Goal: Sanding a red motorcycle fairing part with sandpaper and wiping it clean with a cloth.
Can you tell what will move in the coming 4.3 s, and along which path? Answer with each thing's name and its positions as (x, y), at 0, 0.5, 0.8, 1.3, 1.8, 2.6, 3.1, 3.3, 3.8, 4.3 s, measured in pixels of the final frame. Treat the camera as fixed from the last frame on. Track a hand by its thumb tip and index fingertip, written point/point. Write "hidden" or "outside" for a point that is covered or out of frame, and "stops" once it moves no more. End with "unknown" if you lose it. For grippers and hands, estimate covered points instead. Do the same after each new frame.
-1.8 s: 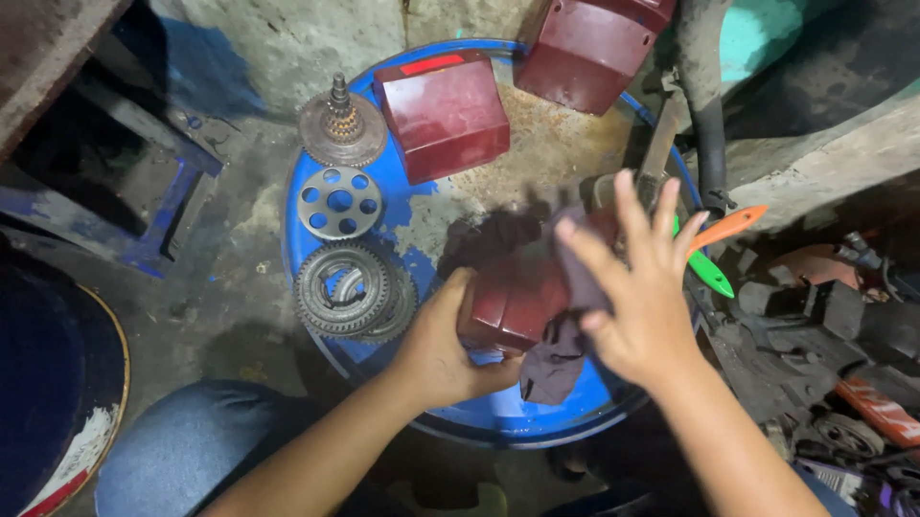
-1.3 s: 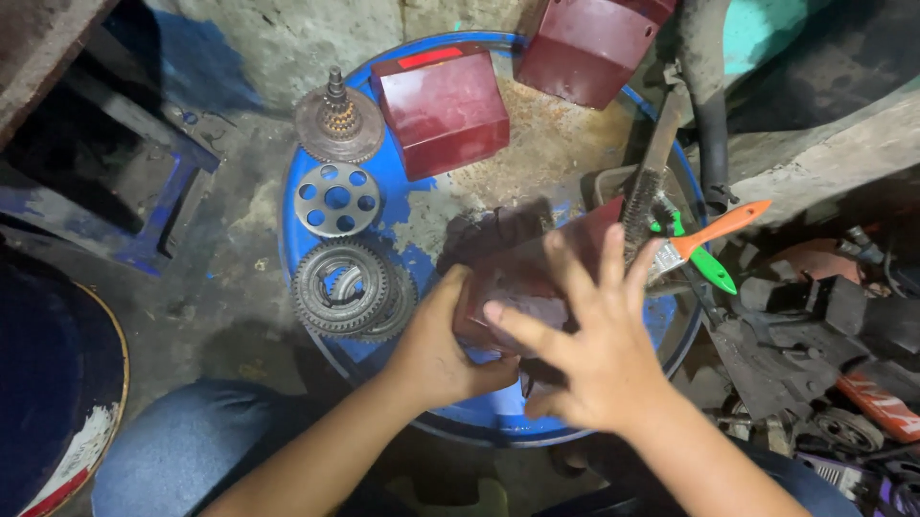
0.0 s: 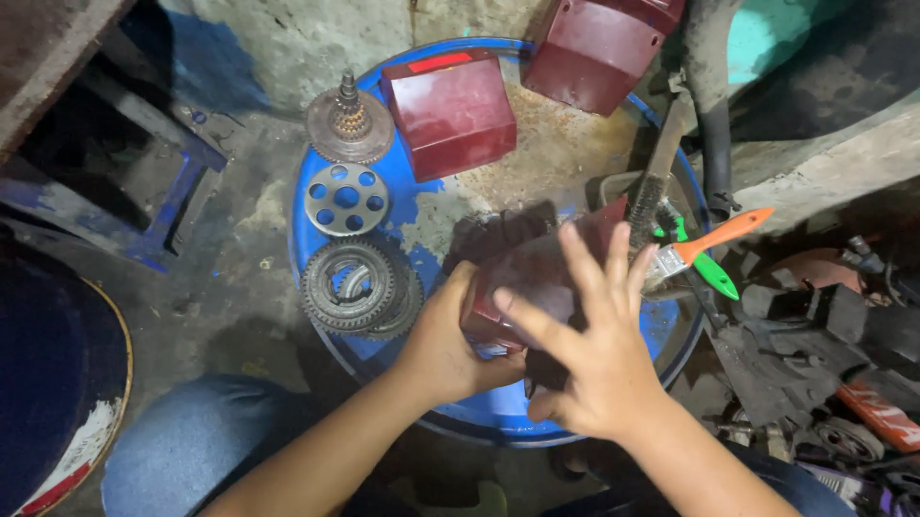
grey-purple sandpaper piece: (538, 306) (594, 249) (533, 317) (606, 246) (573, 281) (592, 248) (533, 312) (594, 247) (535, 309) (607, 228)
left hand: (523, 352)/(502, 291) (523, 352)/(504, 297) (524, 356)/(502, 301) (521, 353)/(501, 307) (525, 354)/(497, 309) (521, 351)/(496, 307) (524, 365)/(493, 307) (522, 354)/(494, 305) stops
right hand: (535, 419)/(502, 298) (590, 316)/(580, 214) (517, 415)/(496, 317) (599, 314)/(588, 214) (572, 353)/(544, 253) (596, 313)/(579, 219) (532, 413)/(495, 310) (603, 319)/(576, 221) (540, 432)/(504, 307) (607, 315)/(586, 217)

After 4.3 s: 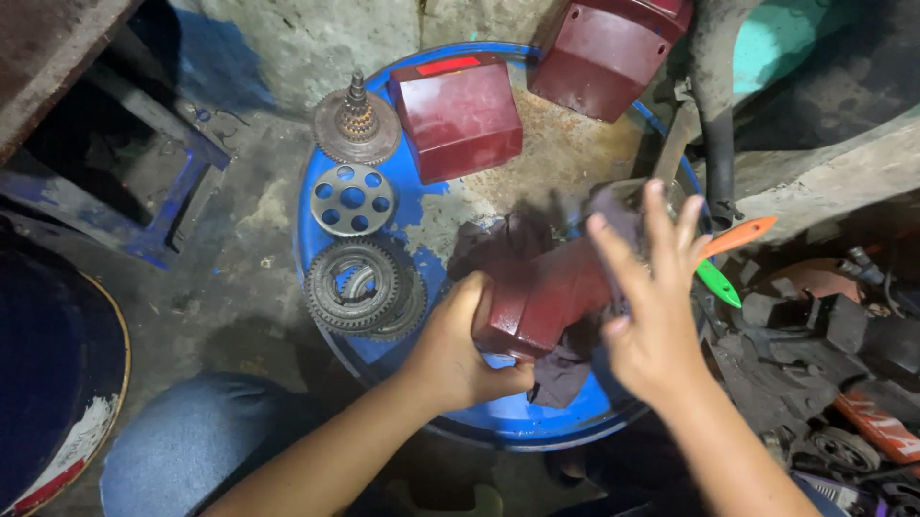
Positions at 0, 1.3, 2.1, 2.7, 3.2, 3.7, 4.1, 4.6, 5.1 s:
grey-purple sandpaper piece: (615, 234) (606, 242) (566, 267) (549, 287) (578, 279) (516, 315) (553, 305) (599, 253) (574, 283)
right hand: (614, 320)/(594, 222) (603, 320)/(586, 224) (547, 401)/(546, 265) (547, 439)/(523, 302) (574, 430)/(556, 271) (512, 468)/(495, 363) (559, 384)/(548, 291) (597, 305)/(596, 228) (564, 368)/(566, 256)

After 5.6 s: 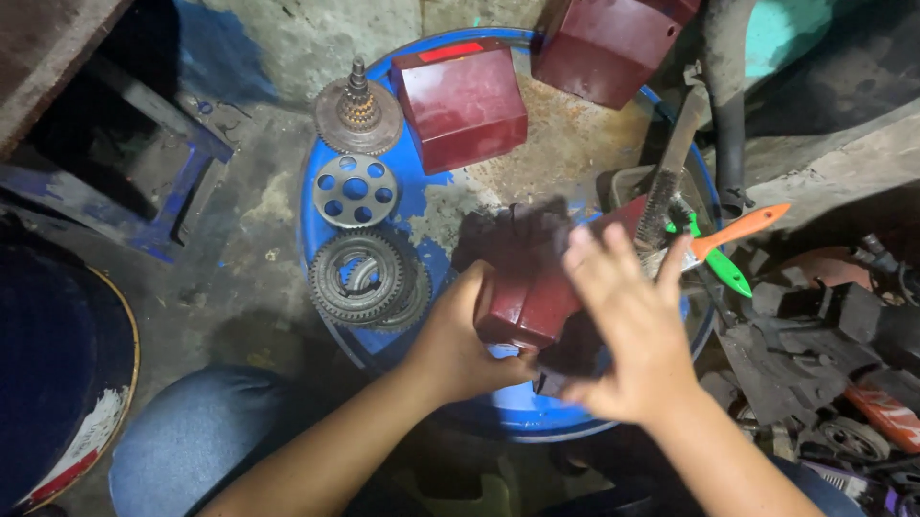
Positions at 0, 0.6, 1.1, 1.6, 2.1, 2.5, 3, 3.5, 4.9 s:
grey-purple sandpaper piece: (589, 270) (631, 235) (527, 303) (572, 292) (575, 286) (576, 292) (585, 281) (588, 275) (571, 298)
left hand: (535, 351)/(511, 302) (532, 349)/(506, 308) (532, 360)/(517, 288) (533, 354)/(512, 302) (537, 353)/(520, 293) (535, 358)/(512, 302) (543, 360)/(519, 291) (533, 348)/(515, 295) (539, 350)/(521, 286)
right hand: (566, 404)/(571, 258) (606, 305)/(633, 193) (525, 484)/(513, 323) (559, 385)/(559, 257) (550, 409)/(554, 268) (556, 395)/(556, 264) (552, 397)/(563, 257) (574, 367)/(574, 239) (556, 409)/(543, 278)

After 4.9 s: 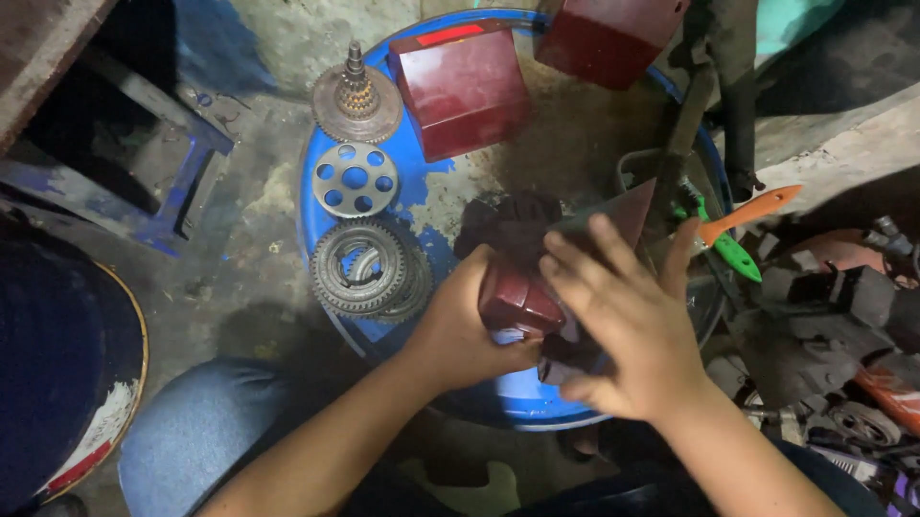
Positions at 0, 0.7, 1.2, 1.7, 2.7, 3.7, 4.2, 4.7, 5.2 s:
grey-purple sandpaper piece: (575, 284) (560, 284) (635, 209) (533, 280) (514, 293) (522, 293) (563, 295) (632, 226) (572, 278)
left hand: (543, 338)/(524, 274) (540, 338)/(522, 273) (541, 342)/(520, 277) (531, 346)/(513, 257) (551, 346)/(531, 297) (534, 334)/(526, 273) (544, 348)/(521, 271) (538, 342)/(515, 280) (537, 345)/(529, 253)
right hand: (561, 398)/(546, 264) (541, 429)/(531, 281) (625, 276)/(630, 180) (539, 423)/(522, 298) (518, 427)/(504, 314) (572, 324)/(542, 317) (553, 339)/(544, 291) (623, 292)/(619, 207) (571, 384)/(545, 280)

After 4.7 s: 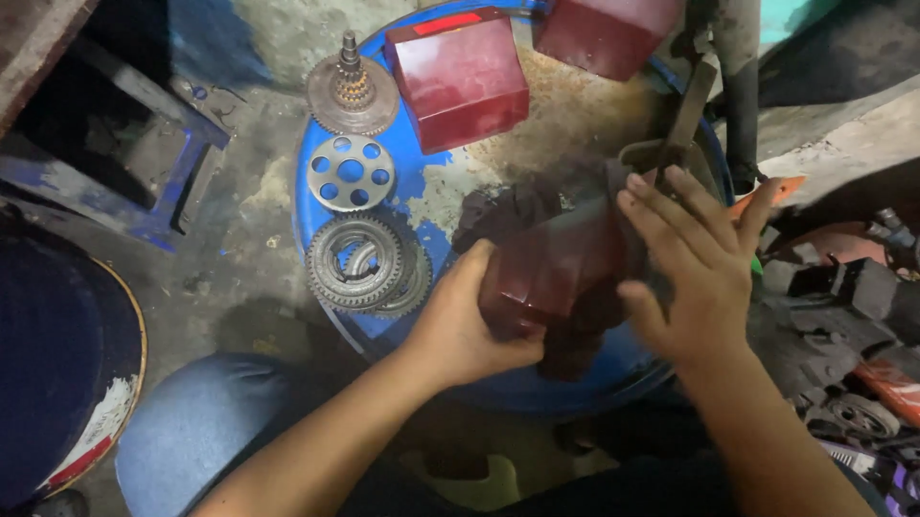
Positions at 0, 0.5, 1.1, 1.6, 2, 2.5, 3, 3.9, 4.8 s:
dark red fairing part: (559, 261) (557, 264) (556, 264) (556, 263) (555, 264) (558, 264) (560, 265) (558, 283) (559, 281)
grey-purple sandpaper piece: (632, 218) (571, 271) (583, 253) (609, 243) (585, 256) (618, 231) (537, 250) (606, 221) (605, 210)
left hand: (537, 336)/(513, 274) (535, 339)/(528, 246) (536, 339)/(522, 261) (536, 330)/(522, 272) (533, 331)/(519, 266) (536, 332)/(516, 269) (544, 349)/(518, 259) (538, 358)/(512, 281) (537, 347)/(512, 284)
right hand: (622, 285)/(619, 198) (570, 379)/(543, 274) (577, 377)/(564, 251) (601, 333)/(587, 222) (585, 374)/(566, 252) (635, 298)/(607, 207) (577, 395)/(546, 274) (626, 274)/(610, 234) (638, 268)/(617, 233)

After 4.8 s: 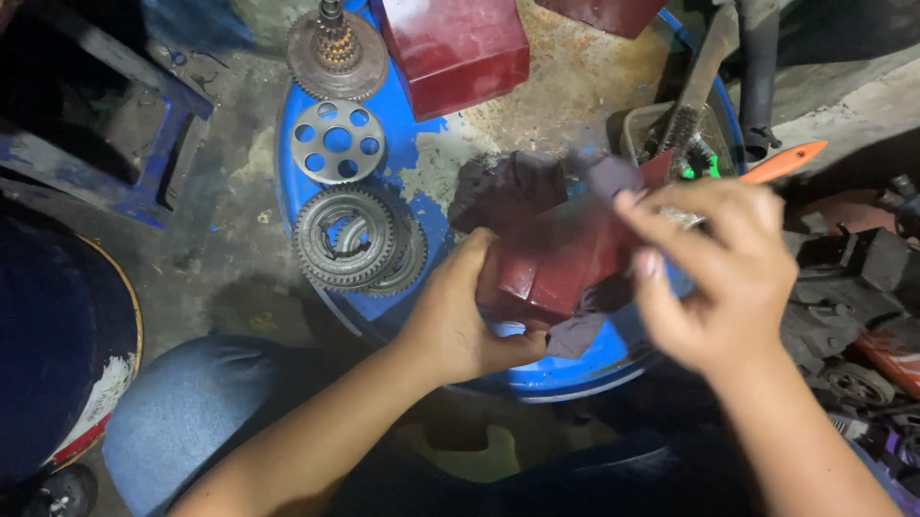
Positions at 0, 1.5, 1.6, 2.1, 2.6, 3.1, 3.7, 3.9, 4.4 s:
grey-purple sandpaper piece: (612, 181) (605, 201) (612, 193) (556, 233) (522, 293) (592, 208) (620, 191) (590, 228) (599, 211)
left hand: (537, 328)/(510, 262) (547, 335)/(515, 274) (550, 339)/(518, 273) (544, 335)/(521, 269) (545, 336)/(517, 264) (547, 335)/(513, 276) (544, 331)/(524, 278) (539, 332)/(512, 281) (541, 331)/(520, 278)
right hand: (648, 246)/(625, 206) (654, 234)/(618, 215) (659, 234)/(630, 208) (616, 292)/(597, 269) (581, 326)/(555, 294) (631, 245)/(633, 238) (650, 222)/(649, 217) (611, 268)/(612, 256) (627, 248)/(628, 246)

